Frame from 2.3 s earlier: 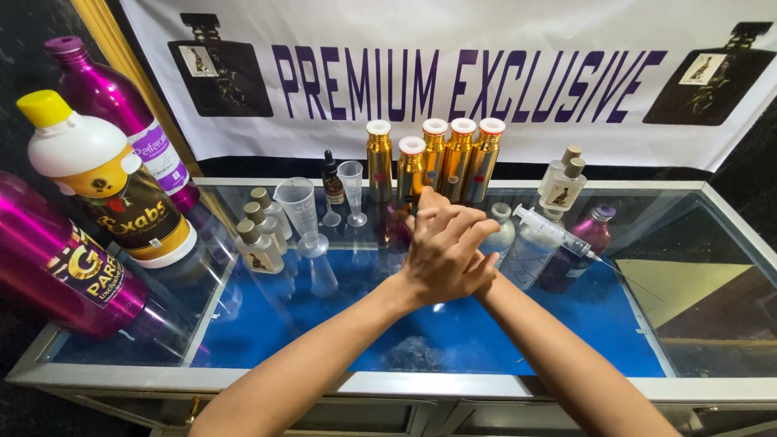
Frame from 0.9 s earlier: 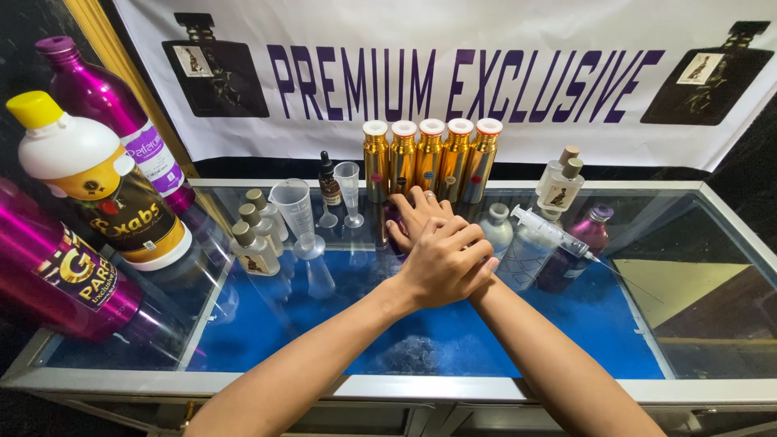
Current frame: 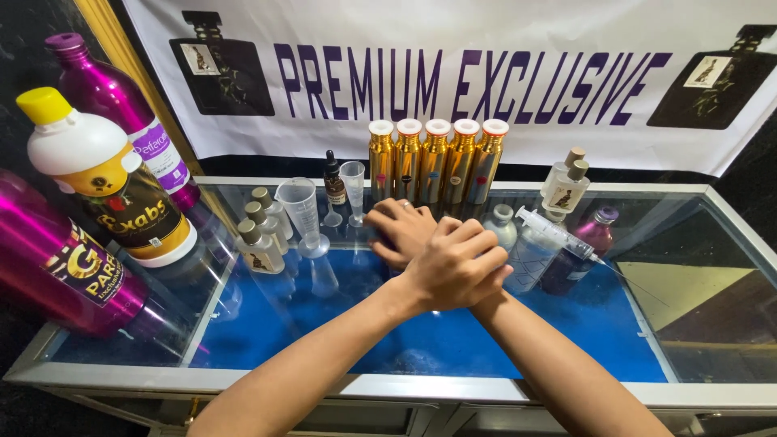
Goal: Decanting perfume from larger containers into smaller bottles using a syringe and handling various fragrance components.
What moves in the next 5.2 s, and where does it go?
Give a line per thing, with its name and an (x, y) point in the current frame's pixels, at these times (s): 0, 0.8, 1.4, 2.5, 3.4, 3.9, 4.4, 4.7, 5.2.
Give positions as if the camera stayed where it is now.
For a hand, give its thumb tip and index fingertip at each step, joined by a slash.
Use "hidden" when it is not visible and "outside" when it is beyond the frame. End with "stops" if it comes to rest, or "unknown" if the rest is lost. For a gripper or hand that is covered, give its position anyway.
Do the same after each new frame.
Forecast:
small clear measuring cup: (353, 191) (463, 184) (464, 184) (464, 184) (477, 168) stops
large clear measuring cup: (303, 215) (303, 215) (303, 215) (405, 188) (416, 192) (433, 202) stops
left hand: (508, 263)/(493, 265) (496, 248)/(488, 240) (486, 239)/(478, 238) (422, 190)/(403, 147) (440, 197)/(425, 166) (453, 212)/(444, 178) (452, 229)/(448, 181) stops
right hand: (389, 237)/(393, 222) (372, 254)/(366, 237) (330, 287)/(313, 262) (418, 225)/(441, 234) (461, 163)/(474, 151) (463, 170)/(466, 147) (463, 183)/(463, 156) stops

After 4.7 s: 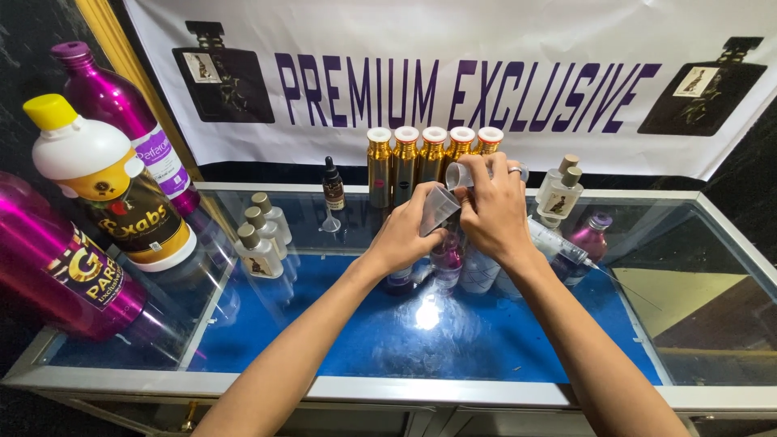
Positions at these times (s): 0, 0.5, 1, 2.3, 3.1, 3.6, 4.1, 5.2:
small clear measuring cup: (467, 175) (468, 175) (468, 175) (468, 175) (469, 175) (470, 175) (470, 178) (488, 163)
right hand: (458, 187)/(459, 162) (459, 188)/(459, 163) (459, 188)/(460, 164) (460, 189)/(460, 165) (460, 188)/(461, 165) (461, 191)/(461, 166) (463, 198)/(451, 170) (464, 170)/(480, 153)

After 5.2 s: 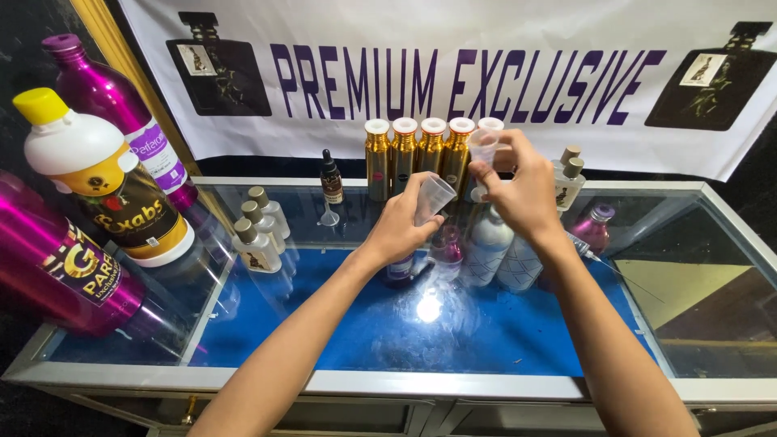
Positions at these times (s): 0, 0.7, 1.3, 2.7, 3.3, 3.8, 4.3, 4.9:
small clear measuring cup: (487, 154) (497, 152) (472, 161) (473, 158) (469, 173) (466, 183) (467, 179) (466, 167)
large clear measuring cup: (430, 202) (430, 200) (433, 201) (433, 202) (419, 196) stops
left hand: (443, 220)/(438, 179) (442, 221)/(437, 180) (446, 222)/(444, 182) (445, 223)/(443, 182) (442, 206)/(429, 171) (426, 225)/(414, 199) (420, 236)/(409, 221) (418, 232)/(410, 218)
right hand: (463, 162)/(479, 144) (489, 143)/(494, 133) (457, 182)/(443, 165) (457, 183)/(435, 172) (460, 174)/(481, 153) (457, 213)/(467, 202) (459, 208)/(465, 205) (451, 211)/(459, 218)

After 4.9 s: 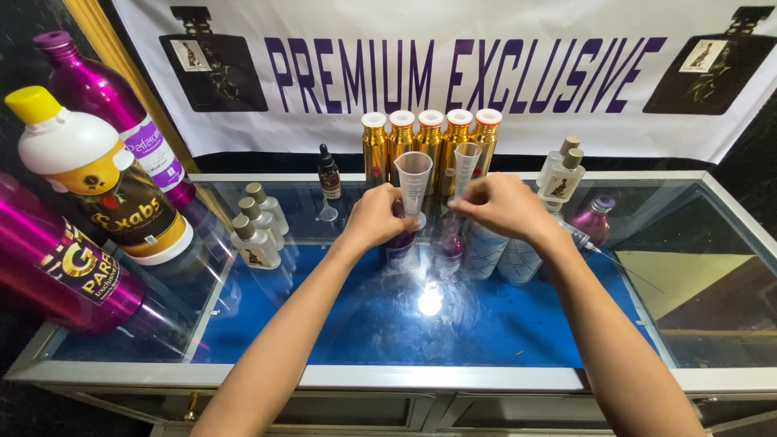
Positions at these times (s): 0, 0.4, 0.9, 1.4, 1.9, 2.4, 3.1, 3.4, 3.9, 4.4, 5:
large clear measuring cup: (413, 186) (441, 199) (455, 195) (461, 191) stops
left hand: (417, 226)/(408, 212) (423, 226)/(421, 212) (409, 219)/(404, 211) (390, 214)/(381, 191) (390, 214)/(382, 193) (398, 216)/(394, 197) (399, 217)/(398, 199) stops
right hand: (449, 205)/(457, 212) (434, 208)/(441, 174) (445, 197)/(461, 173) stops

